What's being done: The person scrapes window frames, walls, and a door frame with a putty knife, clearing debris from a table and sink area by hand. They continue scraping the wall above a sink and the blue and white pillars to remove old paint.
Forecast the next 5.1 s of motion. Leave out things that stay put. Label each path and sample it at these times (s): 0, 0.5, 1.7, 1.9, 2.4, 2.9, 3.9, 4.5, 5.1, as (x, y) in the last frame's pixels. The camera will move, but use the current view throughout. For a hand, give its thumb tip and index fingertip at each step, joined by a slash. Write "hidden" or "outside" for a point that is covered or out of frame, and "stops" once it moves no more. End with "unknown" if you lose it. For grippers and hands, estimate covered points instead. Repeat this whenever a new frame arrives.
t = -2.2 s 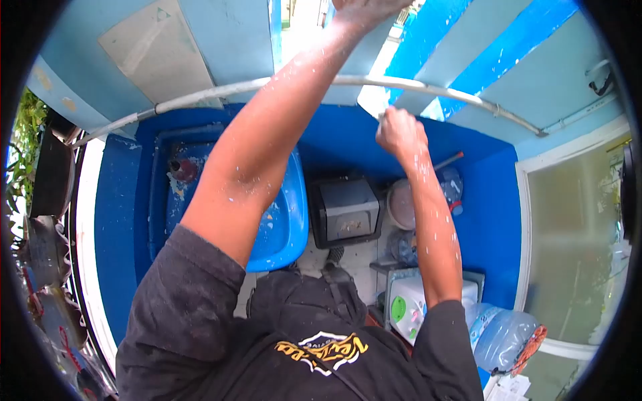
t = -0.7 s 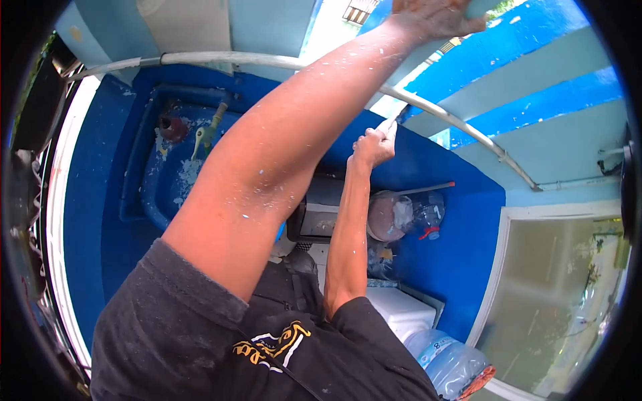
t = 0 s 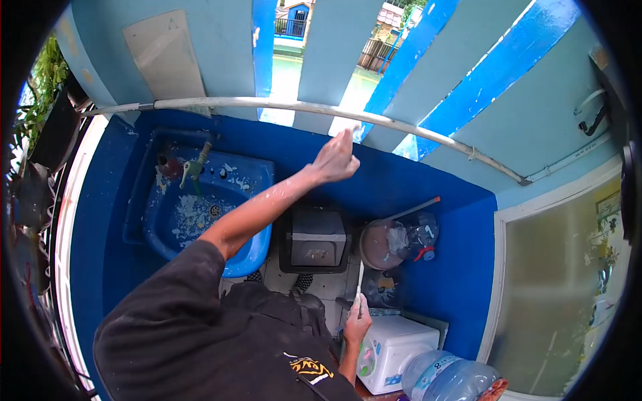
putty knife with pale handle: (359, 289) (378, 273) (383, 272) (381, 271) (355, 276) (330, 287) (276, 212) hidden hidden
left hand: (352, 158)/(352, 131) (356, 141)/(359, 125) (404, 176)/(412, 157) (391, 196)/(386, 196) (292, 111)/(289, 112) (290, 114)/(288, 114) (211, 268)/(212, 267) (85, 66)/(68, 38) unknown
right hand: (356, 304)/(361, 295) (378, 288)/(380, 278) (387, 288)/(389, 278) (383, 286)/(384, 276) (358, 292)/(361, 281) (332, 304)/(336, 293) (272, 236)/(276, 235) unknown

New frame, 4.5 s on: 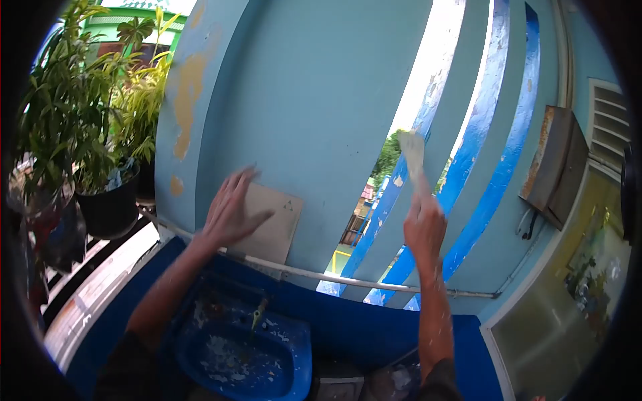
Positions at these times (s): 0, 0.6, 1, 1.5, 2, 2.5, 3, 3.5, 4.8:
putty knife with pale handle: (415, 167) (404, 107) (397, 94) (401, 83) (397, 100) (402, 90) (399, 95) (409, 91) (436, 55)
left hand: (268, 212)/(256, 171) (280, 166)/(286, 98) stops
right hand: (418, 197)/(424, 173) (405, 124)/(409, 108) (398, 116)/(401, 101) (399, 100)/(403, 92) (399, 119)/(402, 102) (406, 111)/(408, 98) (402, 116)/(404, 103) (408, 111)/(413, 103) (435, 55)/(443, 54)

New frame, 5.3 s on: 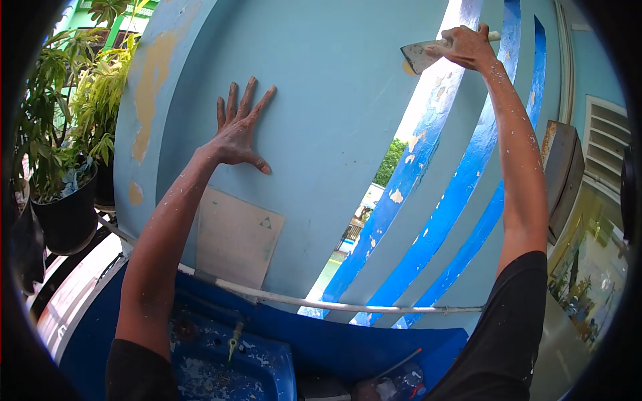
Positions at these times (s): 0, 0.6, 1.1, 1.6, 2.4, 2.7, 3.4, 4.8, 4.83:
putty knife with pale handle: (439, 49) (442, 55) (440, 66) (441, 69) (421, 104) (379, 333) hidden hidden hidden
left hand: (263, 181)/(273, 90) (260, 179)/(272, 90) (261, 181)/(271, 92) (263, 181)/(272, 91) (258, 175)/(271, 90) (259, 174)/(272, 90) (419, 126)/(421, 72) (261, 40)/(253, 4) (253, 33)/outside
right hand: (427, 48)/(447, 41) (429, 53)/(452, 51) (428, 63)/(453, 65) (431, 62)/(453, 71) (409, 101)/(434, 98) (363, 340)/(395, 324) (312, 386)/(332, 374) (285, 375)/(306, 363) (284, 375)/(305, 363)

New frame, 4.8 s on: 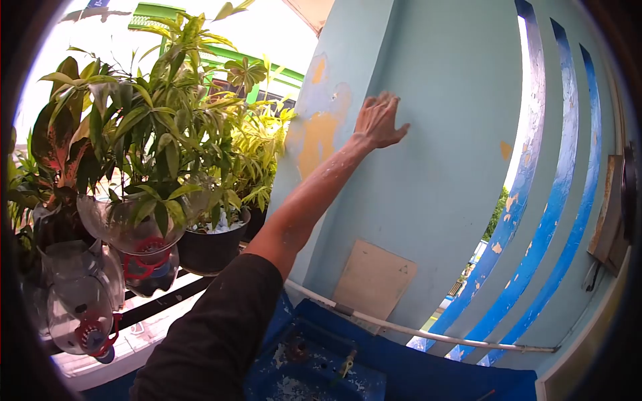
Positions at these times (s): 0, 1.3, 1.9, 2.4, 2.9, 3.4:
putty knife with pale handle: hidden (344, 108) (337, 97) (339, 94) (334, 94) (338, 99)
left hand: (405, 132)/(392, 97) (336, 207)/(322, 161) (334, 207)/(322, 161) unknown
right hand: (398, 384)/(413, 377) (357, 125)/(354, 114) (347, 104)/(349, 99) (354, 105)/(353, 100) (347, 105)/(348, 102) (349, 109)/(350, 104)

